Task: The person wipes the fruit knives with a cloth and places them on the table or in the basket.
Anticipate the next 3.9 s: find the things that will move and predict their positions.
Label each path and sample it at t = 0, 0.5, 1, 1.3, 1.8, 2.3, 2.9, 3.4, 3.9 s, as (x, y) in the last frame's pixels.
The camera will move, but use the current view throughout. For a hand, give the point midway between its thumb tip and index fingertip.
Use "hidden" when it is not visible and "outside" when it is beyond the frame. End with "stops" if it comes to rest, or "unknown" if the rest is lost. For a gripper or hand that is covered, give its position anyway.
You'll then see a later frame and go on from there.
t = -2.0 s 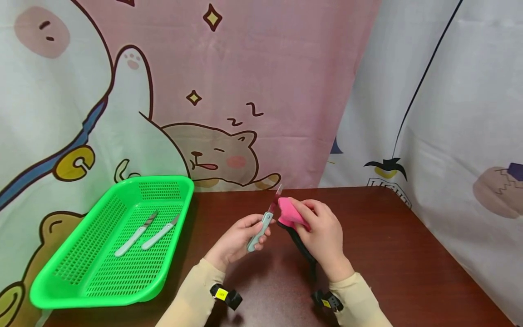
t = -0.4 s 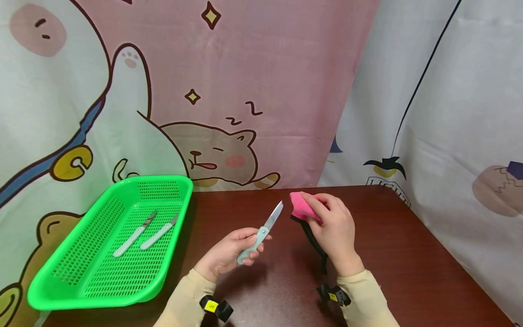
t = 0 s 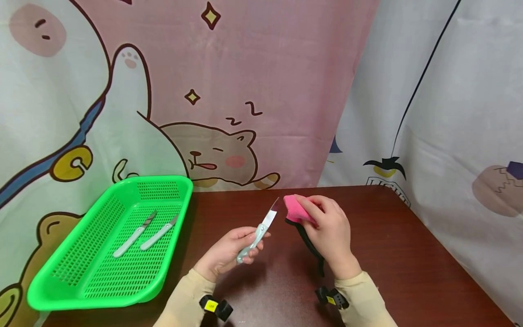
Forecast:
pink cloth with black trim: (300, 217) (283, 226) (277, 229) (278, 228) (293, 220) (307, 214) (300, 217) (284, 224) (277, 229)
right hand: (304, 208) (284, 220) (278, 225) (279, 223) (297, 212) (313, 202) (304, 206) (287, 217) (279, 223)

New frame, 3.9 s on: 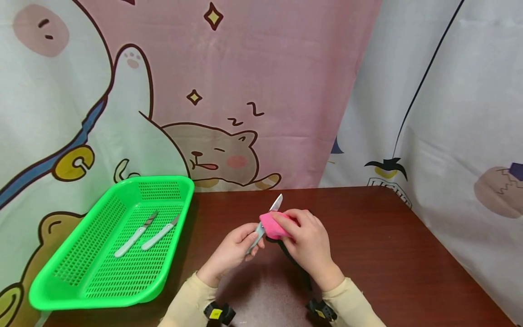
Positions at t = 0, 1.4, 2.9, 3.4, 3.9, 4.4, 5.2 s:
fruit knife with pale green handle: (262, 226) (267, 232) (254, 222) (247, 215) (242, 208) (250, 211) (253, 217)
pink cloth with black trim: (279, 230) (294, 220) (307, 216) (307, 217) (304, 217) (285, 226) (271, 229)
left hand: (269, 238) (275, 242) (260, 231) (251, 222) (243, 212) (250, 215) (257, 220)
right hand: (281, 224) (299, 212) (312, 205) (312, 205) (310, 205) (289, 216) (273, 221)

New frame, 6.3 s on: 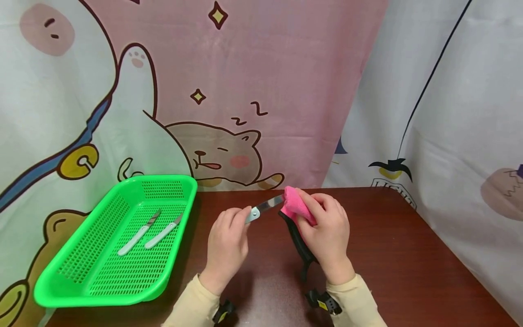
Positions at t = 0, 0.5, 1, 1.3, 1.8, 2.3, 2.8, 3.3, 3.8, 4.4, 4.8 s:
pink cloth with black trim: (297, 214) (287, 219) (265, 226) (269, 225) (283, 215) (292, 212) (293, 211) (280, 219) (268, 224) (272, 219) (281, 214)
right hand: (305, 201) (294, 207) (269, 216) (273, 214) (288, 203) (300, 199) (302, 199) (286, 207) (273, 213) (276, 209) (286, 203)

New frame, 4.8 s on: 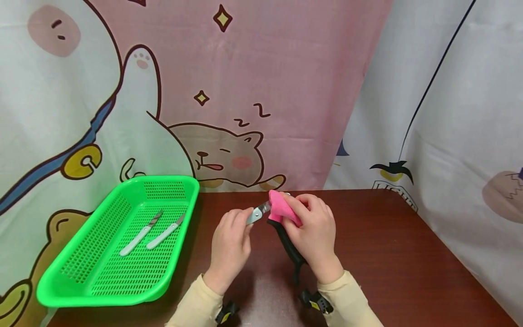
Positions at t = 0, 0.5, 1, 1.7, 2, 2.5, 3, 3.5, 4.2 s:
fruit knife with pale green handle: (257, 213) (258, 214) (255, 214) (249, 216) (245, 215) (221, 206) (181, 183) (153, 194) (157, 208)
pink cloth with black trim: (284, 215) (292, 212) (301, 212) (315, 225) (315, 227) (319, 230) (322, 232) stops
left hand: (259, 219) (259, 220) (256, 218) (250, 220) (243, 220) (220, 210) (182, 189) (160, 195) (158, 213)
right hand: (289, 204) (299, 201) (310, 200) (323, 210) (323, 212) (326, 216) (331, 218) (330, 220) (326, 221)

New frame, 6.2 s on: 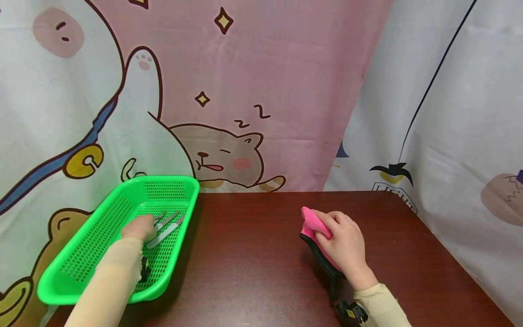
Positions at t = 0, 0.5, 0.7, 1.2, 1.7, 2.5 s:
pink cloth with black trim: (316, 236) (316, 236) (316, 236) (313, 236) (310, 234) (292, 250)
left hand: (157, 231) (159, 218) (162, 212) (169, 191) (195, 186) (238, 215)
right hand: (321, 223) (321, 224) (321, 225) (319, 224) (314, 222) (285, 241)

